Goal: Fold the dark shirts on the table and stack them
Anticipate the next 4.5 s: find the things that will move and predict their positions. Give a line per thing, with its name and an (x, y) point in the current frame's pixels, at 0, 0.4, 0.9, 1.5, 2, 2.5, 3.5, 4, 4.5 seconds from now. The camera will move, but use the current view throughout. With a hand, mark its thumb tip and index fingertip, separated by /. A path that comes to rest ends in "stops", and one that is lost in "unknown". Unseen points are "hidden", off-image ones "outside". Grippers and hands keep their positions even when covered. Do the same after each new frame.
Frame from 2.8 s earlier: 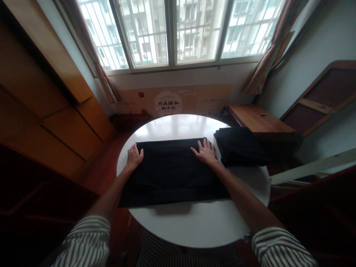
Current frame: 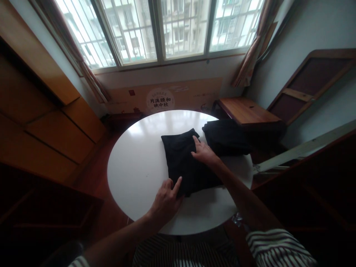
black shirt: (188, 162) (189, 161) (187, 161) (182, 164) (174, 173) (173, 173) (172, 165) (172, 166) (173, 172)
left hand: (181, 193)/(181, 178) (176, 194)/(186, 184) (166, 143)/(166, 145) (157, 137)/(159, 139) (170, 136)/(171, 135) (177, 135)/(176, 137) (203, 206)/(195, 193) (202, 202)/(201, 199) (151, 209)/(157, 197)
right hand: (193, 153)/(195, 136) (218, 168)/(215, 153) (194, 184)/(192, 173) (174, 205)/(168, 197) (178, 148)/(181, 153) (184, 147)/(185, 151) (184, 147)/(187, 152) (186, 145)/(189, 145) (153, 142)/(153, 142)

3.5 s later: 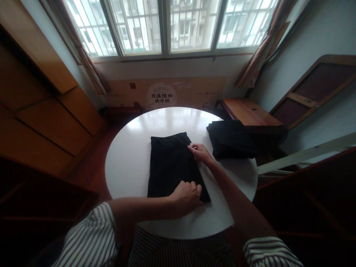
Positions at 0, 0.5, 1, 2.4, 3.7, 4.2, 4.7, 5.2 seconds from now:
black shirt: (174, 165) (174, 165) (175, 172) (174, 168) (175, 164) (176, 166) (177, 170) (174, 119)
left hand: (205, 209)/(196, 194) (204, 205)/(203, 202) (150, 210)/(157, 197) (196, 202)/(195, 199) (209, 202)/(210, 183) (210, 211)/(219, 201) (165, 138)/(162, 139) (150, 97)/(149, 95)
right hand: (186, 146)/(189, 151) (189, 144)/(191, 145) (154, 138)/(154, 139) (183, 134)/(181, 134) (171, 141)/(169, 137) (168, 138)/(170, 134) (180, 141)/(187, 139) (192, 102)/(195, 96)

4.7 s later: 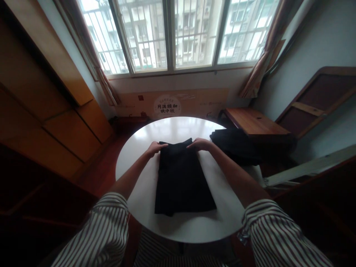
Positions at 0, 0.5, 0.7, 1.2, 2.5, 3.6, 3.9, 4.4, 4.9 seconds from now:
black shirt: (182, 177) (179, 127) (183, 131) (188, 160) (189, 174) (187, 167) stops
left hand: (171, 145)/(168, 146) (159, 109)/(158, 107) (159, 141)/(161, 140) (171, 188)/(174, 180) (173, 145)/(172, 141) (215, 209)/(207, 193) (216, 201)/(209, 198) (216, 208)/(211, 205) (218, 212)/(213, 210)
right hand: (185, 148)/(192, 147) (196, 113)/(198, 107) (207, 135)/(203, 130) (217, 186)/(205, 179) unknown

